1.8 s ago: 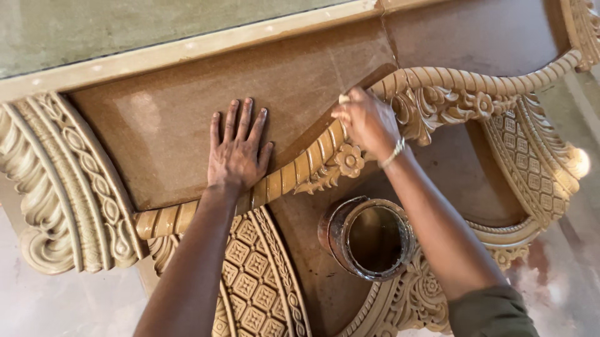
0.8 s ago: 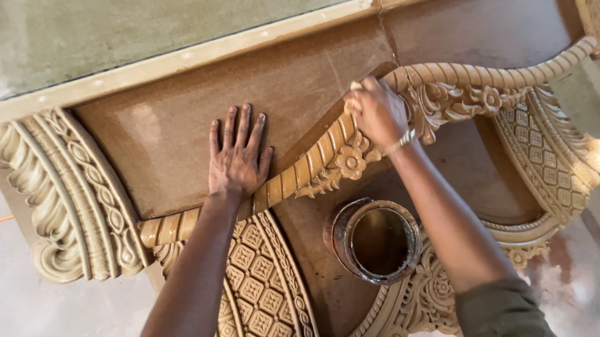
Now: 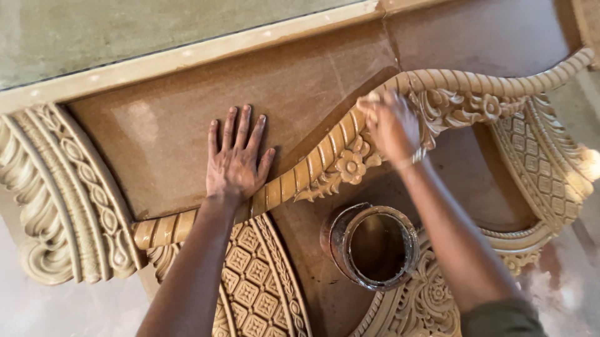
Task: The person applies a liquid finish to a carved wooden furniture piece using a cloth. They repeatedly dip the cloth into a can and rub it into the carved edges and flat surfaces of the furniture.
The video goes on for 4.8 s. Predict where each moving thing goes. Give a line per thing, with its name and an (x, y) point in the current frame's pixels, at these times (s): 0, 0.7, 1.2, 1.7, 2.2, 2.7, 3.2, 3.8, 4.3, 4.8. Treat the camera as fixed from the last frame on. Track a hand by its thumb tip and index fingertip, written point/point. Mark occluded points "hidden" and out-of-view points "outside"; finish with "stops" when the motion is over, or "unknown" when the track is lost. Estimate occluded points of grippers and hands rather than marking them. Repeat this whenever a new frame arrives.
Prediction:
small beige polishing cloth: (371, 99) (395, 92) (349, 108) (209, 222) (277, 199) (272, 189) (320, 208) (181, 253) (291, 241) (308, 230)
left hand: (271, 149)/(260, 113) (272, 151)/(260, 115) (260, 146)/(259, 114) (232, 139)/(232, 113) (109, 210)/(93, 171) (118, 204)/(106, 168) (128, 203)/(117, 168) (120, 204)/(107, 170) (131, 205)/(117, 171) (129, 202)/(115, 167)
right hand: (368, 119)/(361, 107) (385, 105)/(388, 82) (373, 135)/(362, 104) (217, 258)/(199, 230) (281, 208)/(268, 196) (291, 198)/(259, 186) (329, 221)/(332, 196) (171, 262)/(202, 237) (314, 236)/(303, 228) (321, 228)/(315, 213)

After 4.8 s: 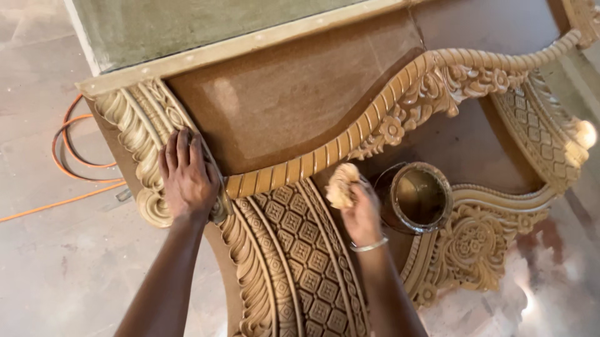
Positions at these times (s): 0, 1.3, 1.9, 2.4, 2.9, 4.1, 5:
small beige polishing cloth: (341, 186) (443, 214) (363, 150) (370, 145) (366, 151) (375, 141) (364, 151)
left hand: (205, 158)/(194, 130) (269, 168)/(259, 141) (303, 120)/(282, 92) (307, 121)/(285, 90) (307, 124)/(284, 92) stops
right hand: (353, 182)/(346, 173) (450, 211)/(444, 195) (362, 155)/(360, 143) (371, 155)/(361, 144) (373, 166)/(362, 147) (377, 154)/(368, 140) (365, 169)/(356, 145)

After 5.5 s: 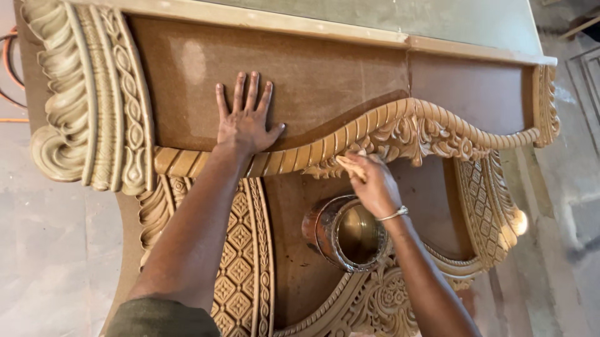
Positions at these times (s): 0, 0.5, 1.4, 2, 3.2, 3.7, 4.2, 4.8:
small beige polishing cloth: (352, 166) (356, 166) (325, 174) (350, 152) (366, 146) (363, 147) (376, 156) (381, 153)
right hand: (353, 179)/(347, 158) (354, 179)/(348, 161) (327, 191)/(323, 167) (354, 165)/(348, 152) (370, 155)/(362, 144) (369, 158)/(360, 146) (381, 170)/(375, 157) (380, 165)/(377, 151)

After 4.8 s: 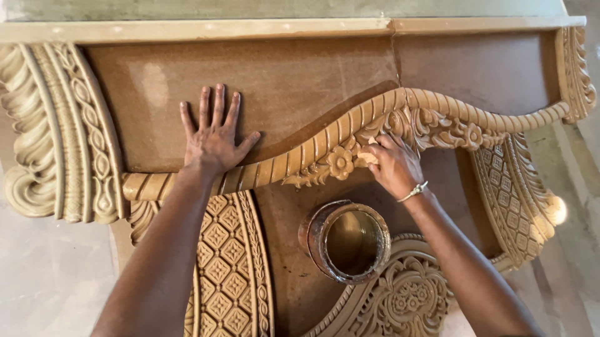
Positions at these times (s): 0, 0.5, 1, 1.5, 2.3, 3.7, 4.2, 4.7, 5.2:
small beige polishing cloth: (369, 152) (359, 152) (362, 156) (407, 142) (387, 125) (388, 145) (391, 146) (404, 144) (407, 127)
left hand: (260, 134)/(237, 92) (259, 134)/(235, 92) (260, 134)/(235, 92) (272, 133)/(239, 91) (311, 133)/(282, 93) (313, 135)/(282, 94) stops
right hand: (370, 165)/(365, 150) (363, 163)/(357, 154) (363, 165)/(358, 157) (403, 138)/(402, 123) (388, 133)/(377, 132) (391, 156)/(381, 145) (401, 160)/(389, 145) (406, 150)/(399, 141) (416, 142)/(406, 132)

